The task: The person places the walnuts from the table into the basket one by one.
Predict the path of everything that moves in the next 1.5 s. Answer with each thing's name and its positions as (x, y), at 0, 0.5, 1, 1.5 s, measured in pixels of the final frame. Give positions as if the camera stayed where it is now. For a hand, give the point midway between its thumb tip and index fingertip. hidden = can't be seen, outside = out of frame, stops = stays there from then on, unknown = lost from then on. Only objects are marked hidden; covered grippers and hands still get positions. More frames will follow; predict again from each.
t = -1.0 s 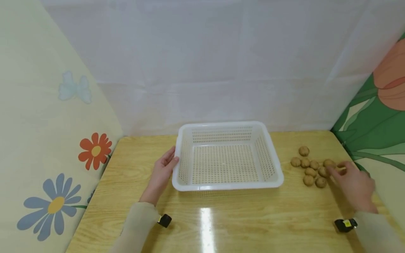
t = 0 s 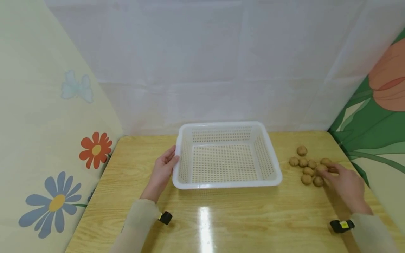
brown walnut: (321, 169) (306, 157) (278, 139) (241, 128)
right hand: (316, 167) (301, 155) (271, 139) (234, 128)

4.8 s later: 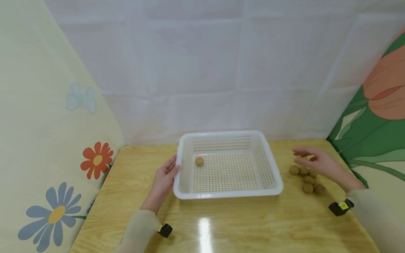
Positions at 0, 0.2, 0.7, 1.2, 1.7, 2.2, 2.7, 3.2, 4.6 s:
brown walnut: (327, 171) (327, 171) (327, 171) (326, 171) (327, 170) (326, 172) (321, 165) (308, 154) (238, 144)
right hand: (287, 154) (296, 156) (317, 165) (318, 170) (320, 171) (318, 172) (313, 164) (301, 153) (231, 145)

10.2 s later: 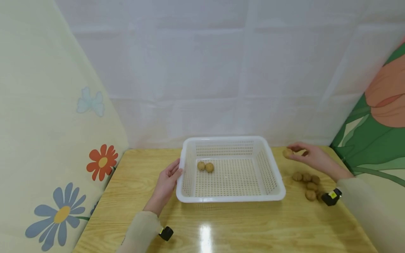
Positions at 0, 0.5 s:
brown walnut: (288, 153) (259, 146)
right hand: (280, 152) (251, 146)

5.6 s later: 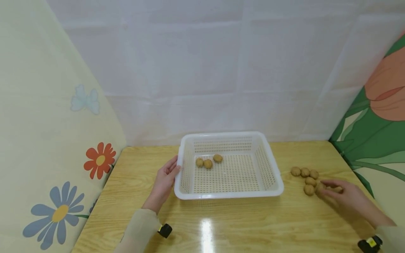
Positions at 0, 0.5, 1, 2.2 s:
brown walnut: (321, 188) (311, 176) (285, 156) (230, 147)
right hand: (314, 186) (304, 175) (278, 155) (222, 148)

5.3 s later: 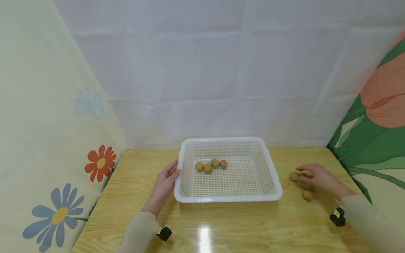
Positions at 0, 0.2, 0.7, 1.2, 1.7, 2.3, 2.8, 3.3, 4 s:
brown walnut: (294, 176) (293, 176) (292, 174) (286, 164) (270, 154) (241, 152) (232, 156) (229, 162) (229, 162)
right hand: (289, 175) (286, 175) (284, 172) (278, 162) (262, 153) (233, 152) (224, 157) (222, 162) (229, 155)

